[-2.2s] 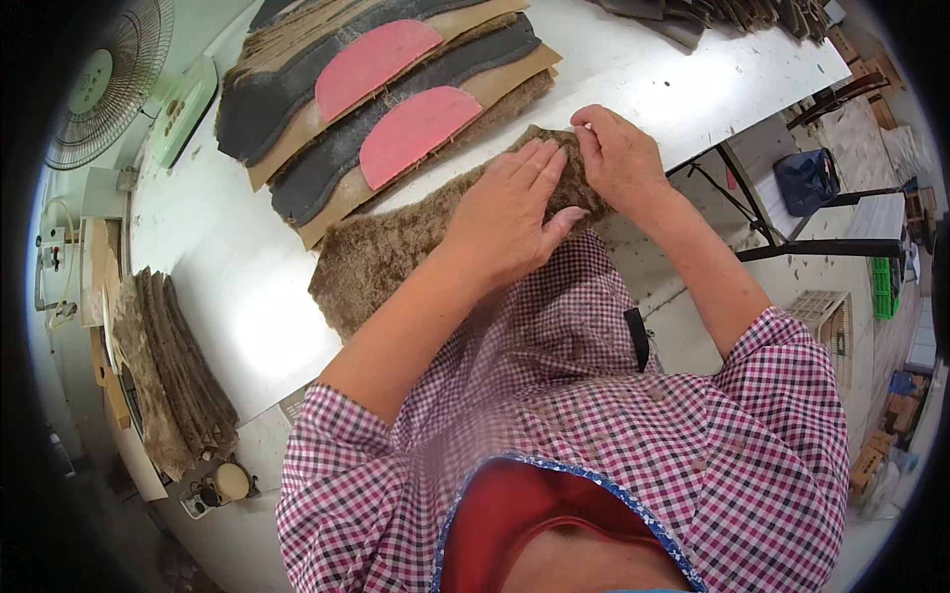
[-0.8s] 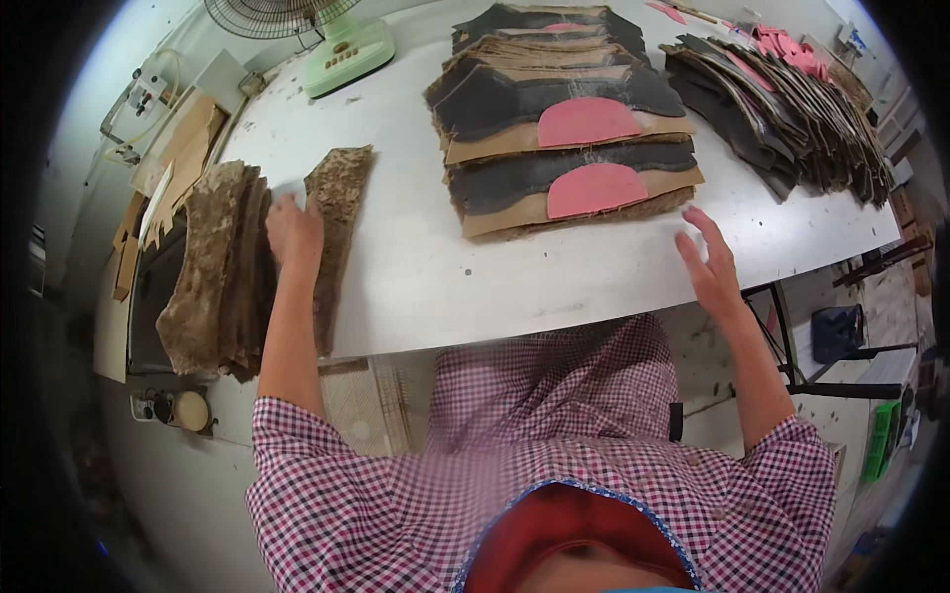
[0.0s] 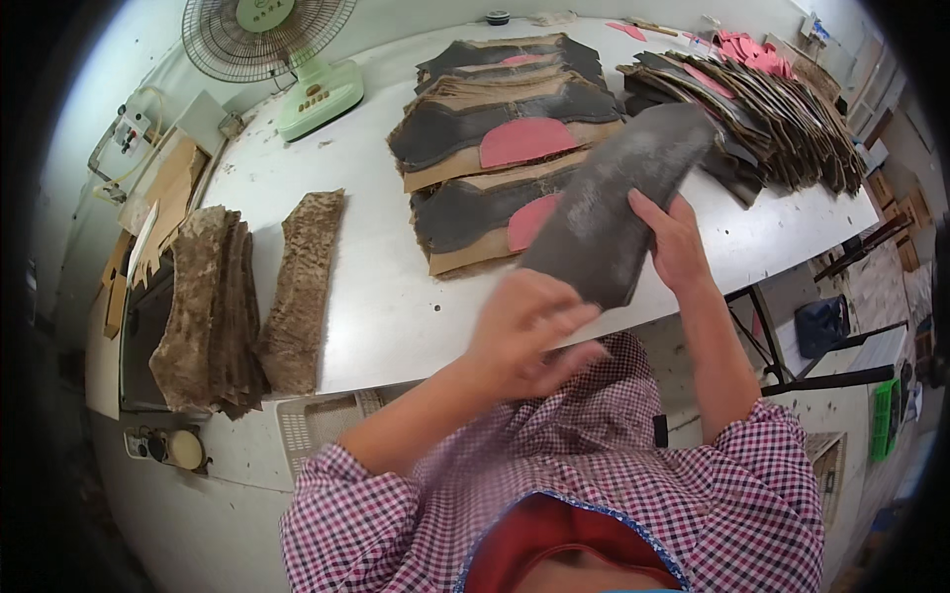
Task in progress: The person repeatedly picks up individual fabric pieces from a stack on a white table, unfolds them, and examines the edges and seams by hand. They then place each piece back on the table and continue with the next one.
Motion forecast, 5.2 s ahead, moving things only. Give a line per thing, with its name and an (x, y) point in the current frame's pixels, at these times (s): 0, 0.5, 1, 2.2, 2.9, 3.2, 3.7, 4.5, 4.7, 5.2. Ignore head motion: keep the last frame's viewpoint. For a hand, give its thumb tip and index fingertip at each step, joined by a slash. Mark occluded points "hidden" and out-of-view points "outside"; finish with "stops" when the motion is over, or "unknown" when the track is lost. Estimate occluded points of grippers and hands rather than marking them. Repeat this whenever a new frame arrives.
fur-lined brown leather boot upper: (612, 208) (507, 254) (551, 278) (522, 303) (511, 323) (516, 325) (524, 343) stops
left hand: (579, 321)/(583, 289) (523, 291)/(536, 270) (475, 331)/(502, 297) (515, 352)/(547, 318) (435, 298)/(469, 263) (448, 285)/(480, 263) (453, 337)/(493, 310) (442, 327)/(476, 289) (438, 341)/(469, 298) (475, 344)/(503, 303)
right hand: (631, 194)/(618, 185) (552, 307)/(572, 242) (614, 262)/(616, 266) (599, 319)/(595, 308) (602, 332)/(606, 328) (603, 333)/(595, 312) (597, 257)/(576, 251) (576, 367)/(587, 345) (581, 372)/(587, 357) (579, 364)/(590, 352)

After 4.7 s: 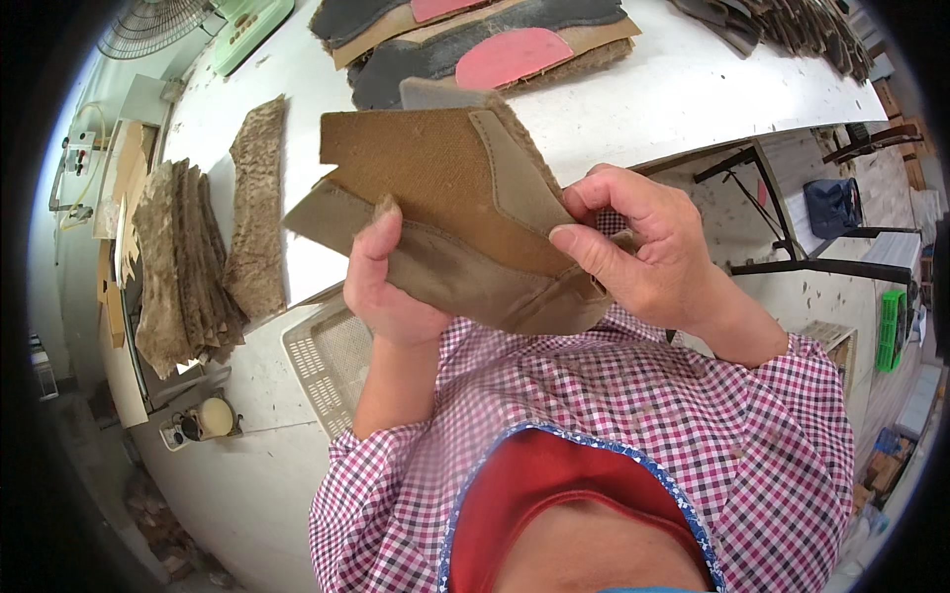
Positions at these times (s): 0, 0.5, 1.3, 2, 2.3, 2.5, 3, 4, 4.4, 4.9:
fur-lined brown leather boot upper: (463, 211) (471, 210) (509, 218) (523, 128) (483, 156) (483, 163) (475, 158) (462, 149) (471, 157) (455, 163)
left hand: (368, 222)/(400, 161) (416, 217)/(451, 161) (471, 227)/(504, 183) (534, 290)/(531, 246) (517, 273)/(513, 212) (481, 289)/(491, 198) (470, 313)/(480, 268) (503, 266)/(510, 208) (514, 252)/(509, 201) (532, 237)/(507, 200)
right hand: (564, 238)/(569, 217) (560, 226)/(574, 209) (576, 190)/(580, 188) outside (587, 80)/(555, 117) (545, 143)/(528, 187) (533, 126)/(532, 138) (578, 227)/(589, 207) (590, 228)/(597, 216) (571, 224)/(588, 204)

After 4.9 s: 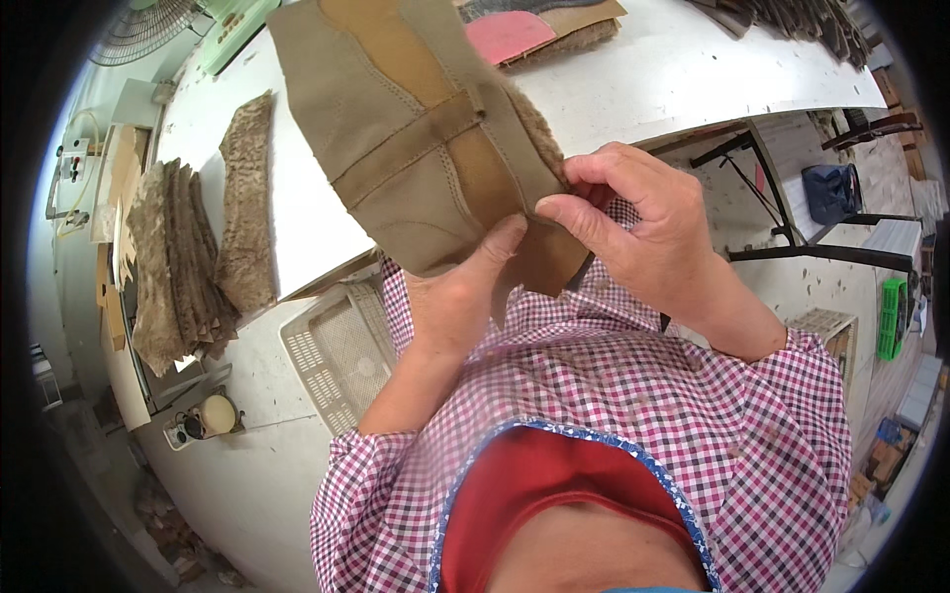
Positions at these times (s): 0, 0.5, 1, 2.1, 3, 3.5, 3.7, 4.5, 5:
fur-lined brown leather boot upper: (433, 148) (450, 134) (481, 125) (555, 129) (483, 151) (512, 147) (519, 145) (503, 153) (526, 152)
left hand: (515, 222)/(489, 184) (534, 230)/(511, 191) (564, 235)/(536, 193) (529, 236)/(535, 223) (488, 217)/(474, 195) (446, 228)/(445, 210) (451, 226)/(449, 210) (437, 249)/(434, 228) (454, 129)/(467, 111)
right hand: (553, 207)/(571, 186) (555, 192)/(561, 183) (578, 152)/(570, 150) (669, 3)/(655, 17) (517, 130)/(497, 96) (475, 181)/(427, 141) (469, 178)/(421, 146) (497, 200)/(436, 164) (590, 159)/(549, 112)

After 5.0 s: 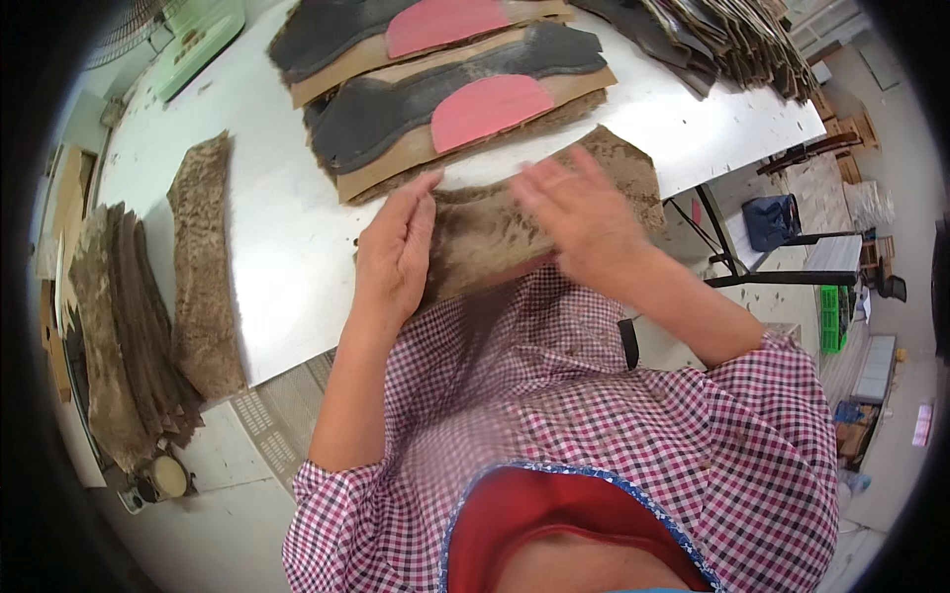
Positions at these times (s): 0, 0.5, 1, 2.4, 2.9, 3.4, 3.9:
fur-lined brown leather boot upper: (505, 230) (561, 222) (507, 239) (548, 230) (552, 223) (493, 247) (482, 245)
left hand: (434, 205)/(444, 183) (450, 237)/(457, 204) (428, 213)/(452, 191) (497, 272)/(488, 206) (494, 265)/(494, 199) (587, 230)/(589, 175) (412, 248)/(388, 188)
right hand: (563, 233)/(527, 188) (665, 175)/(662, 170) (521, 258)/(499, 235) (623, 168)/(632, 171) (613, 157)/(625, 159) (577, 201)/(575, 152) (563, 201)/(576, 139)

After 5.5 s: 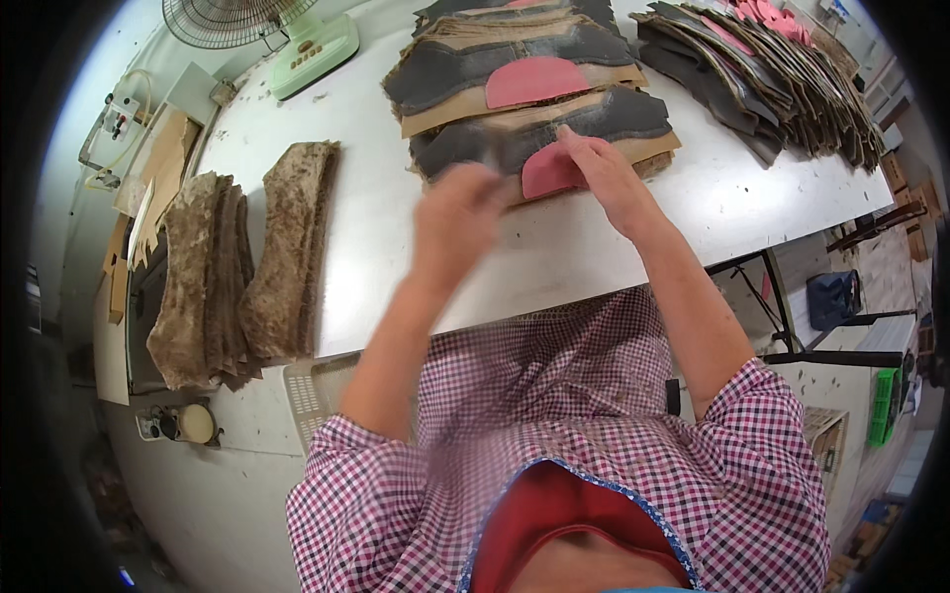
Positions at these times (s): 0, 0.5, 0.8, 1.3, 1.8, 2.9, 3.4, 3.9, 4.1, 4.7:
fur-lined brown leather boot upper: (537, 151) (600, 225) (652, 256) (512, 195) (563, 264) (525, 241) (523, 246) (526, 243) (530, 247) (529, 291)
left hand: (496, 201)/(497, 173) (536, 173)/(529, 155) (569, 208)/(592, 204) (536, 220)/(561, 202) (502, 281)/(532, 272) (534, 314)/(577, 280) (533, 333)/(569, 279) (543, 329)/(580, 284) (555, 338)/(582, 290) (450, 260)/(487, 231)
right hand: (561, 138)/(551, 157) (626, 210)/(612, 191) (697, 289)/(671, 255) (568, 320)/(586, 236) (657, 275)/(638, 259) (634, 283)/(639, 260) (628, 299)/(625, 284) (640, 300)/(640, 287) (643, 299)/(644, 291) (615, 323)/(614, 317)

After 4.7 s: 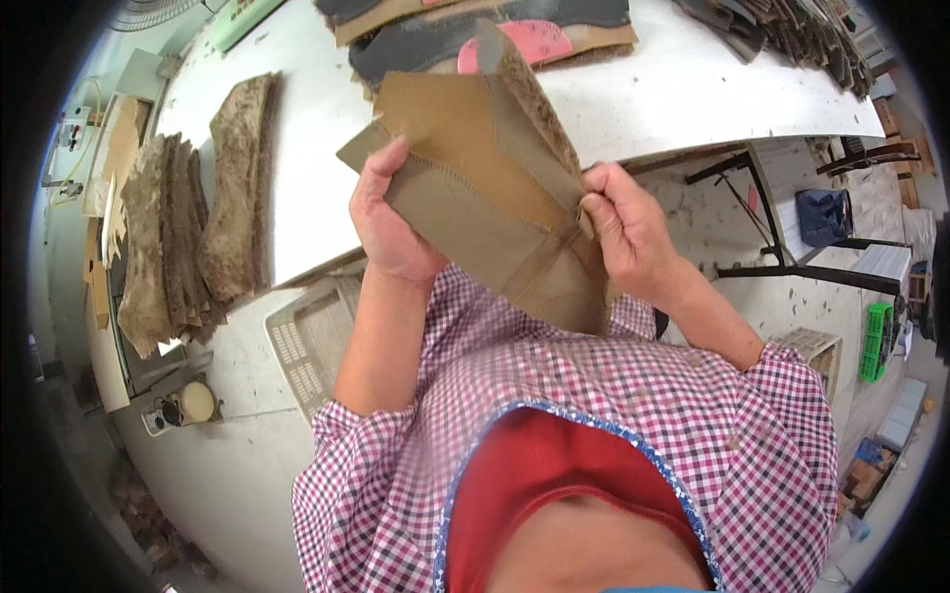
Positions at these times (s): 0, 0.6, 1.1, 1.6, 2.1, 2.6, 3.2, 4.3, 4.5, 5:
fur-lined brown leather boot upper: (490, 185) (499, 198) (489, 202) (476, 185) (473, 192) (471, 191) (493, 201) (574, 142) (543, 160) (515, 171)
left hand: (382, 144)/(422, 109) (389, 189)/(438, 144) (397, 188)/(442, 139) (374, 183)/(425, 123) (379, 188)/(424, 135) (397, 187)/(447, 145) (433, 200)/(485, 153) (586, 303)/(594, 248) (570, 276)/(576, 226) (517, 277)/(523, 203)
right hand: (584, 202)/(583, 195) (591, 80)/(538, 77) (546, 113)/(541, 105) (565, 200)/(578, 163) (573, 219)/(579, 199) (558, 202)/(575, 189) (572, 198)/(586, 198) outside (634, 76)/(575, 84) (596, 99)/(575, 103)

